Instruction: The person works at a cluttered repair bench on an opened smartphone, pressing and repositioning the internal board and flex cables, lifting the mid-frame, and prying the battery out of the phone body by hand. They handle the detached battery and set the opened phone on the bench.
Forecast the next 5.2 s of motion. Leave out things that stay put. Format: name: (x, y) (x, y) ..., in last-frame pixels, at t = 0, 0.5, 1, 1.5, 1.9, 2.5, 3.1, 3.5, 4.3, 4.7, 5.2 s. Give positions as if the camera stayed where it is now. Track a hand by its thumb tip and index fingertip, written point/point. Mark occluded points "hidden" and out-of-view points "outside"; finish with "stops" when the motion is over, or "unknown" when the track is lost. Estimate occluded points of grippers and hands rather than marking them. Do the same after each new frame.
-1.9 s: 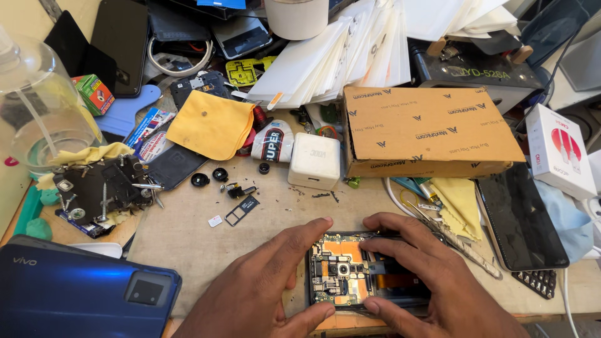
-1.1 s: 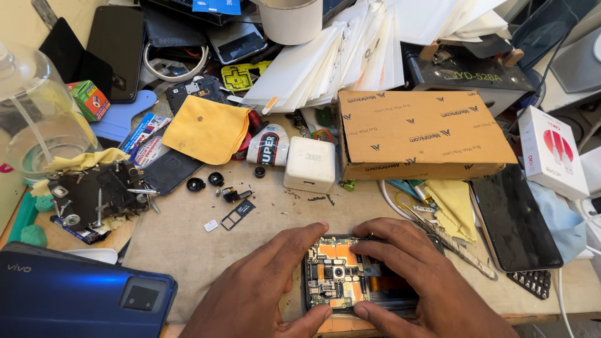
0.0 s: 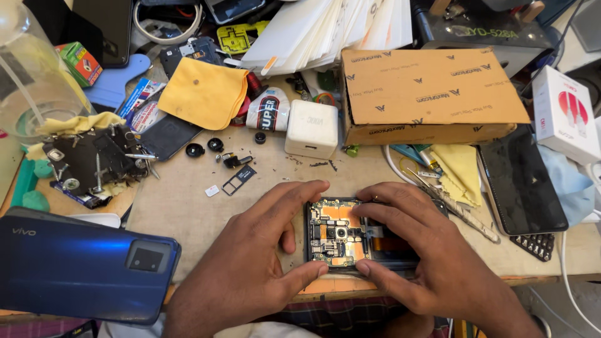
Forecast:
green circuit board with copper shielding: (338, 233) (339, 234) (339, 236) (339, 235) (338, 234) (339, 234) (337, 217) (331, 205) (327, 217) (332, 222) (324, 219)
opened smartphone body: (377, 235) (379, 236) (378, 237) (379, 237) (379, 236) (379, 237) (379, 221) (369, 209) (362, 222) stops
left hand: (322, 277)/(325, 184) (320, 279)/(327, 184) (320, 280)/(323, 183) (323, 280)/(323, 180) (324, 281)/(321, 177) (323, 278)/(320, 180) (322, 248)/(322, 171) (314, 236)/(319, 165) (311, 241)/(310, 175) (324, 248)/(316, 184) (315, 256)/(312, 179)
right hand: (365, 268)/(360, 213) (378, 266)/(366, 222) (369, 271)/(365, 220) (371, 271)/(366, 215) (368, 270)/(363, 212) (370, 270)/(366, 215) outside (503, 307)/(497, 279) (364, 261)/(365, 219) (363, 253)/(361, 231) (348, 246)/(348, 233)

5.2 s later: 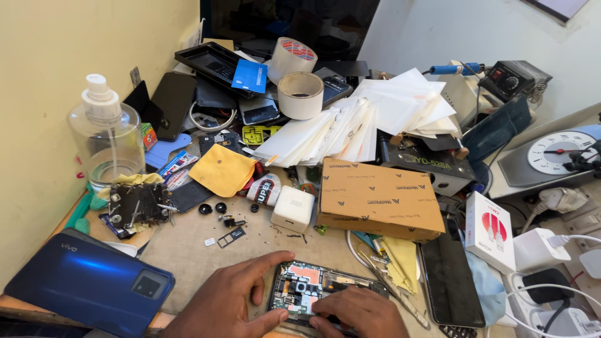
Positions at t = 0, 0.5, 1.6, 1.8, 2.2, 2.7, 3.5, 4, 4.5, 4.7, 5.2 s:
left hand: (282, 320)/(292, 250) (281, 313)/(289, 242) (279, 319)/(290, 248) (281, 319)/(292, 246) (280, 319)/(291, 243) (281, 322)/(291, 243) (273, 313)/(293, 237) (273, 314)/(293, 243) (279, 328)/(296, 244) (281, 334)/(298, 249) (304, 337)/(301, 262)
right hand: (315, 320)/(317, 307) (315, 323)/(318, 290) (332, 312)/(330, 275) (329, 303)/(329, 279) (329, 299)/(328, 272) (325, 309)/(320, 286) (315, 313)/(316, 288) (311, 309)/(319, 267) (309, 311)/(318, 271) stops

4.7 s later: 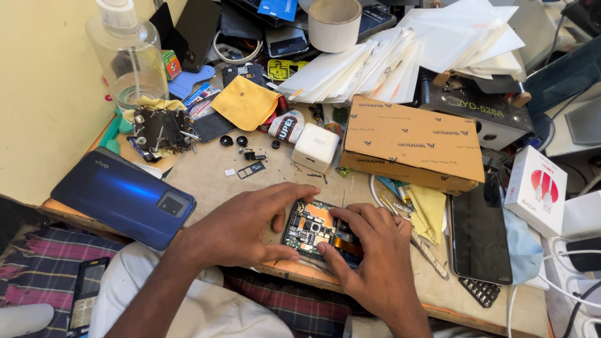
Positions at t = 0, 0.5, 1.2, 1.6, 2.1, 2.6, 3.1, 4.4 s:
left hand: (293, 264)/(316, 189) (315, 271)/(318, 202) (315, 277)/(321, 205) (304, 272)/(321, 201) (298, 262)/(317, 204) (298, 262)/(318, 200) (299, 262)/(324, 189) (292, 257)/(314, 196)
right hand: (322, 248)/(335, 213) (322, 251)/(337, 212) (324, 254)/(337, 216) (325, 252)/(338, 216) (327, 250)/(336, 215) (327, 250)/(336, 218) (431, 242)/(422, 169) (315, 255)/(326, 231)

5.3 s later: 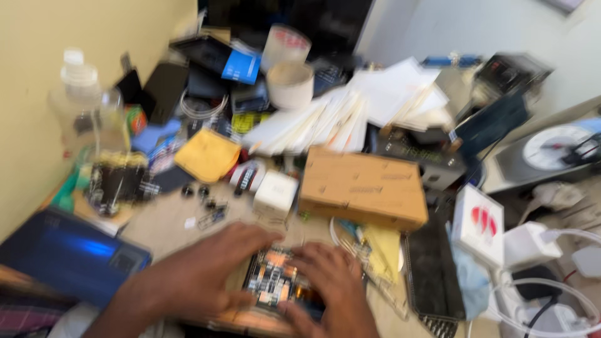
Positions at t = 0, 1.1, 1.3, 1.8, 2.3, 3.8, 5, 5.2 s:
green circuit board with copper shielding: (271, 279) (279, 282) (281, 282) (284, 281) (280, 283) (279, 286) (259, 269) (267, 271)
opened smartphone body: (302, 287) (307, 292) (308, 293) (312, 291) (309, 294) (309, 295) (313, 290) (316, 290)
left hand: (250, 305)/(282, 235) (260, 313)/(284, 237) (265, 310)/(284, 240) (265, 311)/(291, 237) (263, 314)/(289, 239) (260, 316)/(282, 244) (252, 308)/(266, 214) (261, 309)/(279, 219)
right hand: (282, 308)/(290, 265) (293, 313)/(298, 263) (297, 315)/(301, 268) (303, 316)/(308, 291) (307, 320)/(317, 285) (296, 334)/(301, 290) (322, 300)/(325, 260) (322, 315)/(324, 276)

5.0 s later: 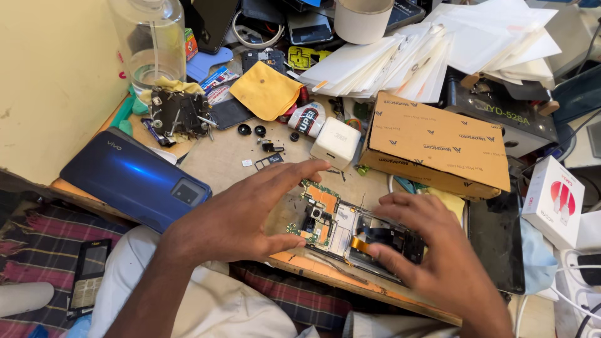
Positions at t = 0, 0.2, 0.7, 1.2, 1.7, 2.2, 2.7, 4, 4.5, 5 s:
green circuit board with copper shielding: (314, 214) (321, 217) (325, 226) (325, 226) (328, 231) (329, 232) stops
opened smartphone body: (362, 240) (362, 240) (358, 243) (355, 244) (357, 245) (358, 245) (357, 245) (357, 246) (357, 248) (360, 253)
left hand: (303, 250)/(326, 160) (312, 251)/(338, 167) (306, 260)/(341, 183) (308, 264)/(340, 186) (313, 270)/(343, 189) (317, 274)/(343, 191) (306, 258)/(344, 188) (310, 266)/(342, 187) (311, 271)/(342, 176) (305, 266)/(339, 178)
right hand: (371, 252)/(378, 214) (367, 264)/(372, 229) (369, 267)/(381, 237) (364, 269)/(378, 237) (346, 275)/(368, 237) (349, 267)/(365, 236) (350, 266)/(355, 222) (347, 264)/(351, 213) (331, 262)/(348, 210) (334, 274)/(353, 215)

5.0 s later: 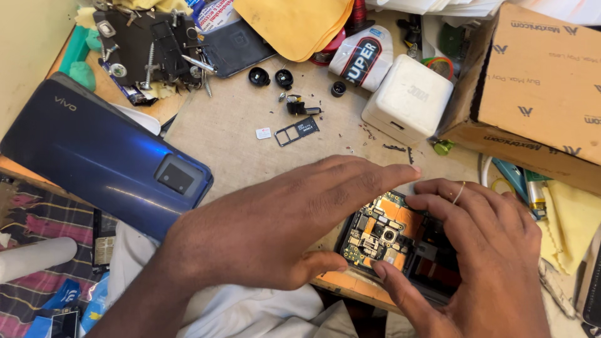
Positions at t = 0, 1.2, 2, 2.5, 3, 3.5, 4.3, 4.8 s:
green circuit board with copper shielding: (383, 235) (386, 269) (399, 278) (390, 268) (402, 252) (368, 226) (318, 188) (320, 182)
opened smartphone body: (422, 254) (410, 281) (415, 297) (412, 284) (425, 276) (405, 282) (431, 276) (432, 268)
left hand: (348, 277)/(415, 163) (363, 240)/(392, 215) (396, 237)/(386, 234) (369, 243)/(390, 212) (373, 259)/(389, 222) (365, 231)/(378, 236) (319, 177)/(317, 138) (330, 174)/(324, 127)
right hand: (381, 273)/(417, 202) (436, 293)/(421, 277) (429, 295)/(436, 274) (439, 289)/(425, 279) (429, 275)/(441, 253) (452, 292)/(444, 280) (436, 260)/(432, 242) (473, 266)/(459, 248)

